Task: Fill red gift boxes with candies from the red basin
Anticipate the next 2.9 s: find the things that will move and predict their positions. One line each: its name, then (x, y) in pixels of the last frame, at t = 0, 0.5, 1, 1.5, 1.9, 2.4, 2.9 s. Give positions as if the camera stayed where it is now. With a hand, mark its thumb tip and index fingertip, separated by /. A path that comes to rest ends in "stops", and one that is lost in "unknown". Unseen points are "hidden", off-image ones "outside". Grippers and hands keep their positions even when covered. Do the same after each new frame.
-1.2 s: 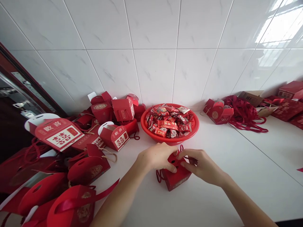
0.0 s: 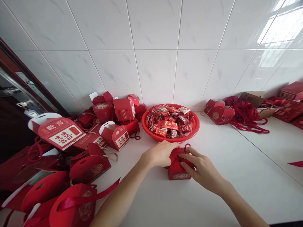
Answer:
red gift box with cord handles: (179, 166) (179, 166) (180, 165) (185, 164) (187, 164) (191, 169) (199, 163)
left hand: (168, 161)/(181, 151) (167, 151)/(175, 150) (164, 158)/(170, 154) (173, 158)/(175, 151) (185, 145)/(185, 137) (200, 160)/(201, 135) (191, 160)/(187, 156)
right hand: (184, 160)/(176, 160) (184, 161)/(177, 160) (185, 159)/(179, 159) (189, 158)/(183, 158) (192, 147)/(187, 147) (187, 146)/(184, 149) (192, 143)/(193, 149)

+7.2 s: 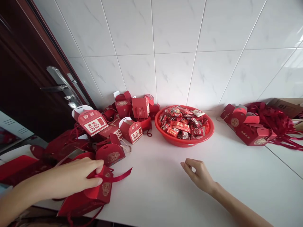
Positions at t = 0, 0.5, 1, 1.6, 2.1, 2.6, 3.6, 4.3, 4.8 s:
red gift box with gold emblem: (90, 192) (130, 180) (182, 157) (181, 162) (180, 161) (180, 161) (176, 158) stops
red satin ribbon: (109, 178) (136, 165) (196, 182) (187, 185) (184, 183) (183, 182) (153, 122) (233, 170) (280, 123)
left hand: (99, 176)/(91, 179) (126, 166)/(134, 162) (182, 167)/(180, 172) (180, 168)/(185, 173) (179, 167)/(168, 171) (180, 158)/(168, 165) (161, 115)/(162, 128) (185, 152)/(189, 150) (180, 149)/(181, 153)
right hand: (183, 162)/(193, 171) (182, 161)/(193, 170) (189, 152)/(195, 162) (185, 155)/(194, 164) (189, 156)/(194, 163) (182, 166)/(182, 172) (187, 166)/(186, 157) (251, 158)/(244, 155) (263, 118)/(268, 110)

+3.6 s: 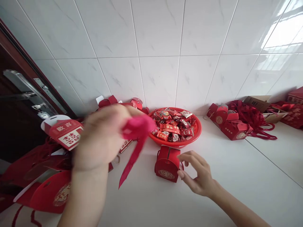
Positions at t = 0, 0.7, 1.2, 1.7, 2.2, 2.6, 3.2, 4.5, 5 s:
red gift box with gold emblem: (168, 165) (169, 165) (168, 165) (168, 167) (163, 172) (159, 168) (158, 165) (160, 170) (160, 172)
red satin ribbon: (137, 131) (222, 168) (256, 119) hidden hidden hidden hidden hidden hidden
left hand: (145, 124)/(148, 137) (176, 158)/(179, 155) (171, 154)/(173, 158) (166, 160)/(170, 163) (161, 170)/(160, 172) (151, 163)/(152, 166) (154, 177)/(150, 154) (167, 170)/(158, 149) (158, 137)/(159, 134)
right hand: (179, 172)/(177, 162) (235, 155)/(229, 153) (242, 116)/(245, 108) (182, 158)/(179, 162) (167, 173)/(163, 173) (158, 168)/(162, 168) (175, 171)/(173, 161) (176, 138)/(174, 138) (173, 121)/(174, 127)

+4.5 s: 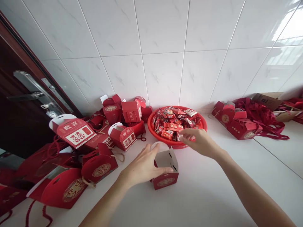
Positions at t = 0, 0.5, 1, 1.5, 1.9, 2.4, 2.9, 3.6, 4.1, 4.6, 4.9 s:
bunch of red wrapped candies: hidden (176, 122) (175, 121) (186, 113) (188, 113) (188, 113) (189, 113) (192, 112) (189, 113) (187, 113) (184, 117)
left hand: (172, 169)/(162, 148) (163, 136)/(163, 133) (171, 111)/(172, 117) (176, 139)/(177, 131) (179, 128)/(180, 121) (172, 132)/(174, 130) (174, 129)/(175, 130) (173, 120)/(175, 119) (170, 127)/(174, 128) (173, 129)/(175, 131) (175, 131)/(175, 130)
right hand: (181, 138)/(178, 137) (177, 119)/(178, 126) (175, 124)/(172, 123) (183, 117)/(184, 115) (186, 116)/(186, 115) (186, 117)/(187, 116) (186, 116)/(187, 116) (189, 115)/(189, 115) (185, 117)/(186, 116) (183, 118)/(184, 116) (181, 120)/(181, 119)

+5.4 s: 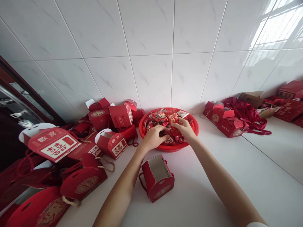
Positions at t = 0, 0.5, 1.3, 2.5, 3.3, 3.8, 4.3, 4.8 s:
bunch of red wrapped candies: (174, 120) (177, 117) (171, 120) (173, 121) (181, 116) (185, 115) stops
left hand: (168, 135)/(169, 132) (171, 133)/(171, 129) (162, 129)/(164, 126) (164, 127)/(164, 131) (166, 132)/(170, 131) (175, 139)/(174, 133) (158, 139)/(164, 137) (162, 136)/(163, 135)
right hand: (171, 123)/(173, 123) (175, 120)/(175, 119) (168, 126)/(168, 124) (169, 124)/(169, 124) (180, 117)/(179, 119) (183, 116)/(182, 117) stops

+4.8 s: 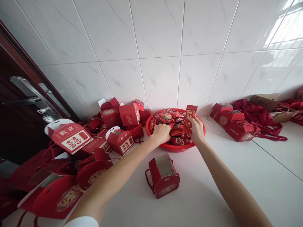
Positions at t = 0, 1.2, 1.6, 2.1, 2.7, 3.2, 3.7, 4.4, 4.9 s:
bunch of red wrapped candies: (190, 116) (188, 117) (194, 116) (196, 115) (195, 116) (193, 116) (190, 116) (184, 119) (178, 122)
left hand: (167, 136)/(168, 135) (175, 136)/(179, 133) (174, 128)/(173, 123) (178, 137)/(179, 140) (183, 144)/(181, 145) (180, 136)/(183, 133) (174, 123)/(176, 121) (175, 119)/(174, 123) (174, 118)/(176, 117)
right hand: (188, 117)/(187, 118) (188, 114)/(186, 120) (192, 116)/(191, 116) (193, 116)/(193, 117) (193, 116)/(191, 117) (191, 116)/(191, 116) (191, 116)/(189, 117) (186, 114)/(184, 119) (179, 118)/(178, 125)

